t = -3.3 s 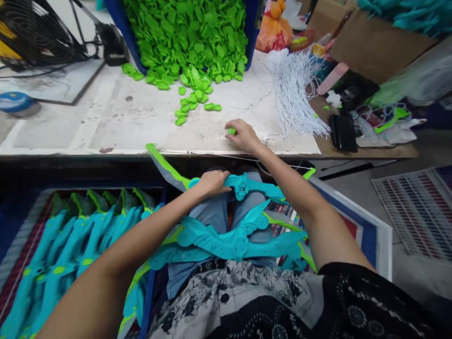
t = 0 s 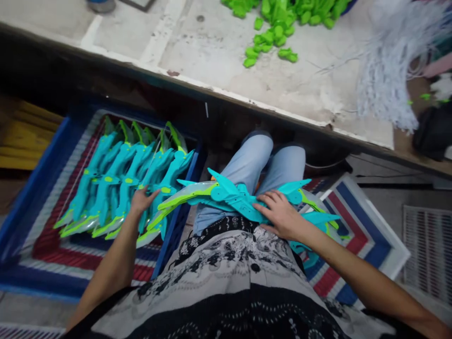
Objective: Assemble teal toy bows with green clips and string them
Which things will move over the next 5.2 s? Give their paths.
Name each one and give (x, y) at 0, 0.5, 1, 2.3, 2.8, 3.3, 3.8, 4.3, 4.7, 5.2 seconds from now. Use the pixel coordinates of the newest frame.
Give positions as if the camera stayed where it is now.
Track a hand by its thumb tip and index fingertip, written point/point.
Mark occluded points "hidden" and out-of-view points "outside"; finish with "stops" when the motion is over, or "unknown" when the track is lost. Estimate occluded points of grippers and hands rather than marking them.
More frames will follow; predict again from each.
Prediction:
teal toy bow: (165, 191) (189, 203) stops
teal toy bow: (244, 196) (271, 162) (272, 172) (278, 166) (276, 167) (280, 167) (280, 164) (286, 160) stops
green plastic clip: hidden hidden (287, 85) (290, 167) (282, 167) (283, 168) hidden hidden hidden hidden
green plastic clip: (251, 54) (251, 54) (251, 54) (251, 54) (251, 54) (251, 54) (284, 83) (302, 106) (288, 162) (285, 165)
left hand: (160, 188)/(154, 184) (239, 81)/(235, 68) (282, 85)/(285, 87) (291, 149)/(285, 146) (292, 162)/(285, 163) (284, 162)/(287, 152) (283, 167)/(284, 159) (301, 154)/(284, 158) (303, 145)/(284, 157) (293, 162)/(284, 157)
right hand: (261, 224)/(253, 205) (273, 169)/(264, 152) (271, 174)/(272, 155) (290, 170)/(286, 161) (282, 170)/(283, 163) (292, 152)/(291, 144) (292, 85)/(287, 83) (305, 112)/(303, 106) (289, 169)/(285, 163) (281, 166)/(290, 148)

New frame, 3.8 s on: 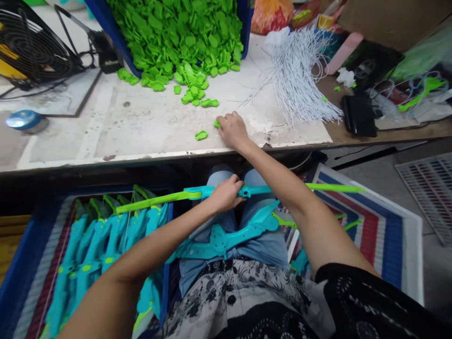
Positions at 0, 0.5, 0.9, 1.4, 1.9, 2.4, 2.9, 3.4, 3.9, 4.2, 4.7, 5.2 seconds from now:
teal toy bow: (219, 241) (219, 241) (219, 241) (219, 241) (219, 241) (215, 241) (239, 228) (243, 221) (242, 217) (240, 217) (241, 217) (246, 229)
green plastic clip: (217, 123) (238, 138) (247, 190) (247, 193) (240, 178) (240, 185) stops
green plastic clip: (201, 136) (201, 136) (201, 136) (201, 136) (201, 136) (228, 130) (232, 132) (247, 222) (243, 221) (241, 222) (241, 216) hidden
green plastic clip: (206, 104) (206, 104) (206, 104) (206, 104) (206, 104) (206, 104) (206, 104) (206, 104) (206, 104) (206, 104) (203, 101) (238, 131)
left hand: (244, 196)/(244, 186) (252, 181)/(243, 187) (251, 171)/(244, 185) (251, 188)/(245, 184) (238, 189)/(248, 183) (226, 248)/(223, 230) (247, 222)/(242, 212) (252, 203)/(242, 211) (249, 220)/(245, 215) (249, 217)/(246, 212) (236, 224)/(248, 215) (248, 226)/(242, 228)
right hand: (220, 126)/(217, 124) (240, 144)/(237, 139) (250, 197)/(245, 191) (245, 194)/(246, 174) (229, 146)/(225, 142) (230, 127)/(231, 132) (228, 134)/(230, 133) (251, 230)/(244, 223) (241, 224)/(244, 210) (242, 225)/(243, 211) (204, 97)/(201, 101) (239, 134)/(240, 127)

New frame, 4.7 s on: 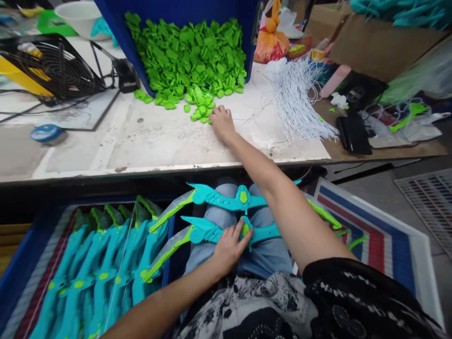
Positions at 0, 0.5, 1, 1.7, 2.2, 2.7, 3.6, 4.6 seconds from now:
teal toy bow: (244, 232) (250, 244) (251, 241) (251, 240) (250, 240) (240, 231) (243, 234) (243, 234)
green plastic clip: (210, 120) (243, 147) (249, 216) (252, 244) (250, 234) (241, 230) (244, 233) (244, 233)
white string: hidden hidden hidden hidden hidden hidden (289, 147) (309, 190)
white string: hidden hidden hidden hidden hidden hidden (296, 146) (326, 193)
left hand: (239, 239)/(252, 229) (253, 241)/(246, 243) (256, 232)/(248, 237) (255, 243)/(248, 235) (244, 247)/(255, 236) (238, 246)/(252, 238) (265, 138)/(260, 140) (342, 254)/(329, 239)
right hand: (212, 116)/(209, 120) (243, 149)/(244, 143) (251, 221)/(248, 212) (250, 248)/(252, 231) (268, 168)/(262, 168) (237, 130)/(239, 125) (301, 174)/(297, 172) (341, 251)/(334, 250)

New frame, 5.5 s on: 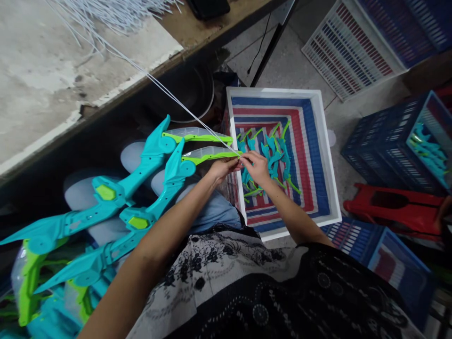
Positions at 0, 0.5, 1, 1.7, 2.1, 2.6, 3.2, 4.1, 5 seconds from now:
teal toy bow: (109, 194) (109, 194) (109, 194) (109, 194) (105, 194) (107, 191) (124, 181) (112, 184) (106, 200)
green plastic clip: (106, 192) (106, 192) (106, 192) (106, 192) (106, 192) (105, 189) (121, 177) hidden hidden
white string: (194, 117) (220, 185) (195, 225) hidden hidden hidden hidden hidden hidden
white string: (191, 112) (200, 113) (186, 123) (198, 94) (197, 105) (99, 197) outside outside outside
left hand: (240, 160)/(240, 160) (205, 199)/(203, 208) (115, 274)/(121, 256) (187, 176)/(190, 172) (232, 148)/(232, 149) outside outside/(19, 301) outside outside
right hand: (242, 157)/(240, 158) (246, 157)/(244, 158) (249, 170)/(251, 170) (233, 141)/(232, 142) (227, 146)/(227, 144) (230, 144)/(238, 118) (96, 224)/(73, 220) (91, 201)/(77, 196) outside

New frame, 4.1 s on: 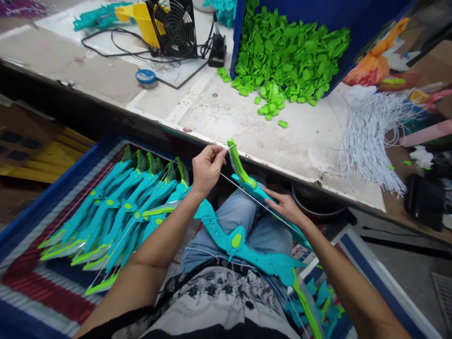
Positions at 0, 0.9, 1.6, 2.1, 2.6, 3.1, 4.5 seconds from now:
teal toy bow: (277, 204) (268, 209) (276, 218) (276, 224) stops
white string: (258, 201) (251, 210) (220, 179) (218, 181) (221, 182) (224, 184) (234, 203)
left hand: (226, 151)/(226, 153) (219, 164)/(217, 160) (211, 155)/(208, 156) (206, 162)/(205, 161) (205, 161)/(203, 165) (212, 166)/(211, 165) (210, 177)/(206, 181)
right hand: (266, 200)/(260, 188) (219, 161)/(222, 165) (207, 169)/(207, 174) (209, 159)/(202, 159) (208, 162)/(201, 163) (213, 162)/(210, 166) (213, 169)/(213, 174)

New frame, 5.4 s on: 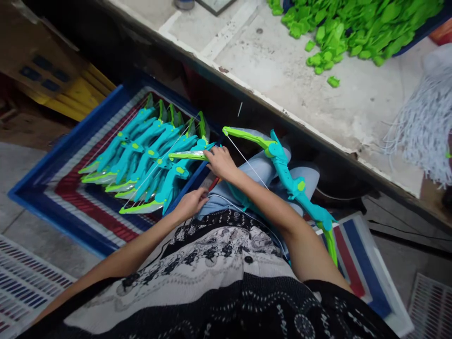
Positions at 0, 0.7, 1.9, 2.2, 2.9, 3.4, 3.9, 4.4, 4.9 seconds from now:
teal toy bow: (251, 202) (258, 205) (262, 207) (262, 210) (254, 206) stops
white string: (272, 231) (233, 216) (213, 193) (219, 193) (221, 186) (226, 191) (225, 192) (227, 191) (230, 190)
left hand: (209, 198)/(210, 195) (218, 183)/(219, 186) (185, 141)/(185, 143) (188, 137)/(188, 132) (189, 138)/(187, 136) (183, 116)/(180, 116) (181, 120)/(179, 122) (187, 121)/(185, 123) (187, 120)/(188, 125)
right hand: (208, 163)/(203, 152) (215, 165)/(210, 154) (216, 167)/(212, 155) (213, 169)/(209, 158) (198, 119)/(201, 123) (184, 130)/(185, 136) (185, 124)/(184, 129) (186, 120)/(176, 117) (189, 121)/(185, 124)

